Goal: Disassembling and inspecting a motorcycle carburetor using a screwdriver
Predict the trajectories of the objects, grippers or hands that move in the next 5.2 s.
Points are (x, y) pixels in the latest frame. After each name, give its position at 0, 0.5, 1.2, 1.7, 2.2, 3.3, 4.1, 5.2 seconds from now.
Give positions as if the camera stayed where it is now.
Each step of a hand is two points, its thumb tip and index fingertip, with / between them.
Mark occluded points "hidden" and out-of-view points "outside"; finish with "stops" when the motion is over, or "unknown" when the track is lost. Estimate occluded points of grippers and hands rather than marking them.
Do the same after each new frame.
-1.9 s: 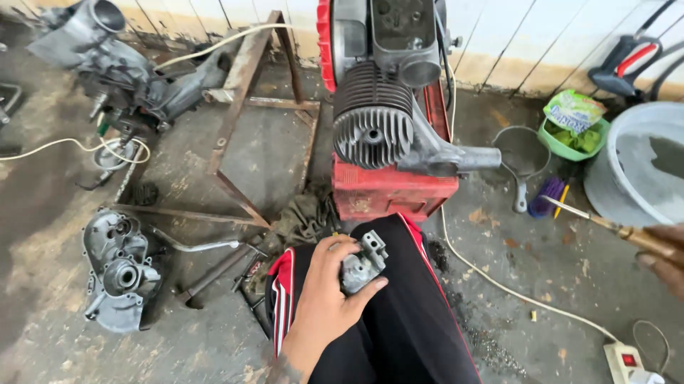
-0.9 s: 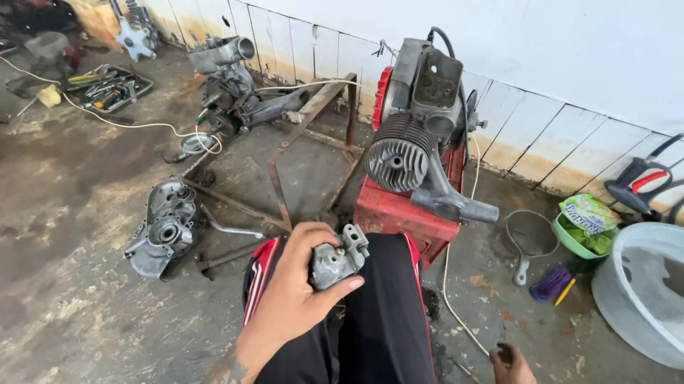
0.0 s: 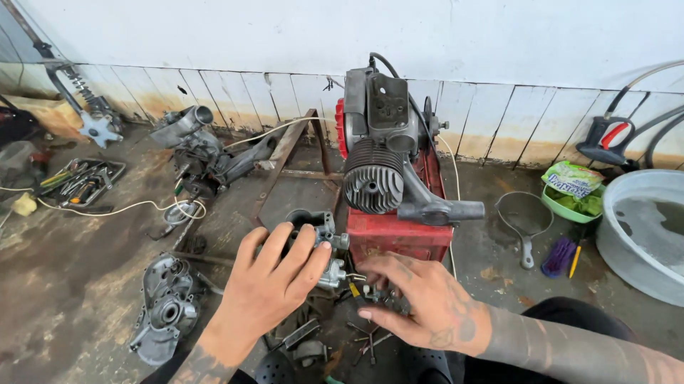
gray metal carburetor body: (313, 247) (316, 229) (309, 247) (318, 259) (346, 261) (312, 245) (326, 267) (321, 334)
left hand: (311, 255)/(323, 242) (316, 240)/(326, 223) (308, 252)/(315, 239) (317, 262)/(324, 252) (344, 268)/(360, 270) (307, 255)/(307, 233) (319, 276)/(317, 251) (303, 355)/(314, 336)
right hand: (365, 309)/(363, 267) (352, 257)/(356, 268) (344, 273)/(355, 288) (357, 293)/(357, 295) (351, 303)/(344, 245) (348, 270)/(353, 213) (361, 275)/(371, 290) (363, 332)/(364, 330)

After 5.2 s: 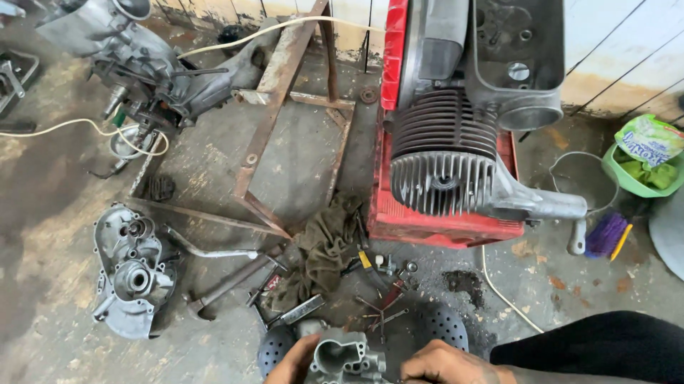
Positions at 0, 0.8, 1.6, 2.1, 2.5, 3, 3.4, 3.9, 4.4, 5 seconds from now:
gray metal carburetor body: (347, 361) (340, 371) (382, 308) (387, 304) (397, 303) (411, 326) (412, 327) (421, 313) (420, 318) (416, 321)
left hand: (320, 371)/(328, 337) outside/(323, 335) (337, 353)/(325, 266) (367, 362)/(340, 278) (373, 360)/(349, 277) (379, 374)/(369, 292) (387, 377)/(363, 290) (383, 354)/(373, 298) stops
right hand: outside outside/(397, 383) (387, 322)/(375, 260) (393, 326)/(391, 247) (404, 325)/(398, 249) (415, 346)/(412, 279) (421, 347)/(416, 275) (435, 331)/(412, 252) (429, 347)/(413, 264) (426, 348)/(410, 267)

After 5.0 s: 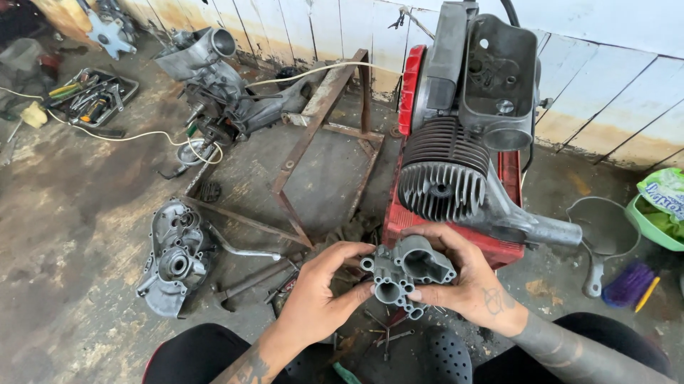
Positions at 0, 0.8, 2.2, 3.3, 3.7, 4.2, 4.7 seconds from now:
gray metal carburetor body: (406, 274) (406, 275) (408, 273) (409, 277) (409, 277) (399, 268) (355, 278)
left hand: (375, 290)/(374, 251) (374, 291)/(375, 252) (374, 290)/(375, 250) (372, 296)/(378, 256) (373, 297)/(377, 258) (377, 283)/(380, 250) (353, 268)/(356, 266)
right hand: (412, 300)/(407, 235) (412, 299)/(406, 235) (415, 296)/(406, 237) (432, 299)/(406, 236) (429, 298)/(406, 237) (410, 279)/(404, 242) (406, 291)/(394, 253)

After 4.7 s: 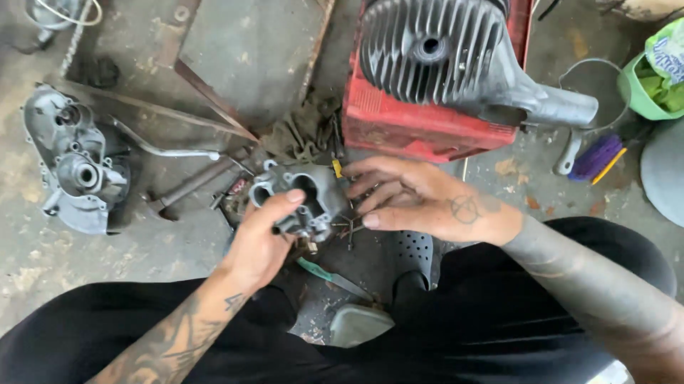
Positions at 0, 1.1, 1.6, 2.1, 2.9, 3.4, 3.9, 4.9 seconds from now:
gray metal carburetor body: (300, 202) (190, 251) (204, 248) (212, 253) (217, 229) (256, 236) (251, 233) (261, 258)
carburetor cover with white float: hidden (348, 182) (348, 182) (346, 188) (304, 216) (334, 199) (307, 186) (248, 296)
left hand: (296, 190)/(301, 184) (158, 245)/(194, 227) (185, 241)/(219, 224) (192, 245)/(222, 229) (175, 207)/(219, 193) (206, 227)/(254, 200) (208, 232)/(237, 200) (222, 224)/(281, 224)
right hand: (366, 221)/(350, 165) (373, 193)/(364, 167) (358, 196)/(362, 175) (354, 195)/(353, 177) (323, 224)/(298, 191) (370, 200)/(340, 148) (339, 198)/(308, 131) (301, 257)/(262, 263)

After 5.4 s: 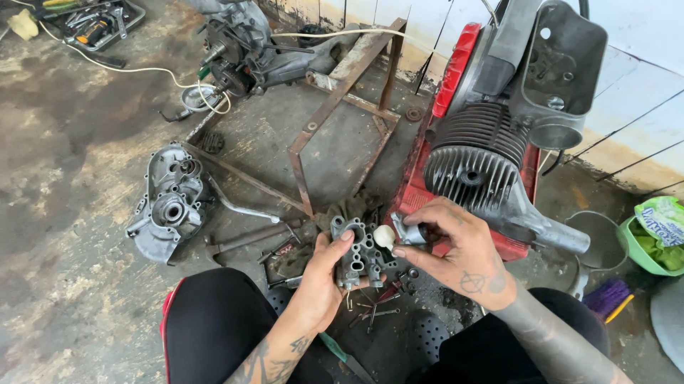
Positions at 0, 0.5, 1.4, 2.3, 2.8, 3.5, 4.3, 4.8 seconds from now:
gray metal carburetor body: (360, 254) (359, 255) (359, 258) (342, 246) (276, 261) (269, 302) (295, 282) (349, 266)
carburetor cover with white float: (400, 233) (396, 240) (386, 261) (362, 247) (282, 260) (283, 310) (313, 286) (375, 270)
left hand: (344, 236)/(354, 237) (349, 242)/(353, 233) (367, 267)/(352, 236) (347, 258)/(344, 227) (268, 266)/(277, 260) (271, 313)/(271, 288) (299, 290)/(292, 270) (361, 283)/(341, 250)
right hand: (402, 254)/(409, 222) (391, 257)/(398, 229) (396, 299)/(386, 232) (393, 298)/(385, 213) (442, 290)/(446, 288) (413, 279)/(414, 270) (398, 260)/(399, 257) (410, 252)/(402, 241)

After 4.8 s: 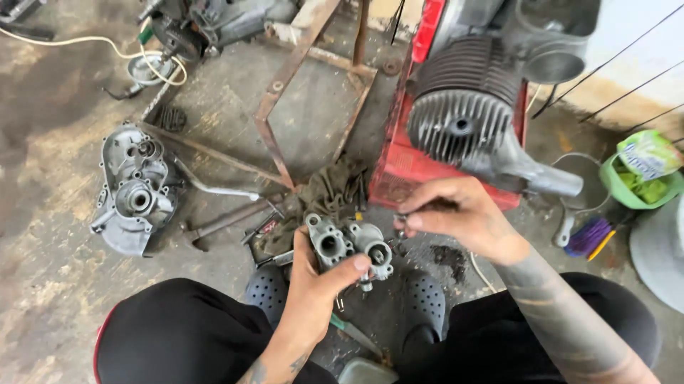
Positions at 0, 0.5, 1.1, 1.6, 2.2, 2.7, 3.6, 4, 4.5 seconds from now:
gray metal carburetor body: (345, 249) (355, 263) (341, 256) (337, 250) (333, 256) (336, 259) stops
carburetor cover with white float: (374, 250) (393, 273) (380, 265) (371, 254) (368, 243) (373, 249) stops
small metal screw: (401, 222) (397, 260) (374, 253) (368, 243) hidden hidden (376, 256) hidden hidden
left hand: (360, 265)/(335, 231) (390, 293)/(342, 244) (377, 282)/(330, 238) (375, 273)/(326, 235) (377, 277)/(312, 239) (381, 281)/(309, 239) (372, 273)/(305, 235) (374, 275)/(309, 235) (375, 273)/(314, 234)
right hand: (410, 226)/(400, 216) (409, 274)/(403, 256) (385, 263)/(376, 248) (382, 251)/(374, 237) (378, 253)/(377, 237) (387, 268)/(377, 237) (382, 265)/(383, 243) (381, 257)/(381, 239) (384, 261)/(380, 237)

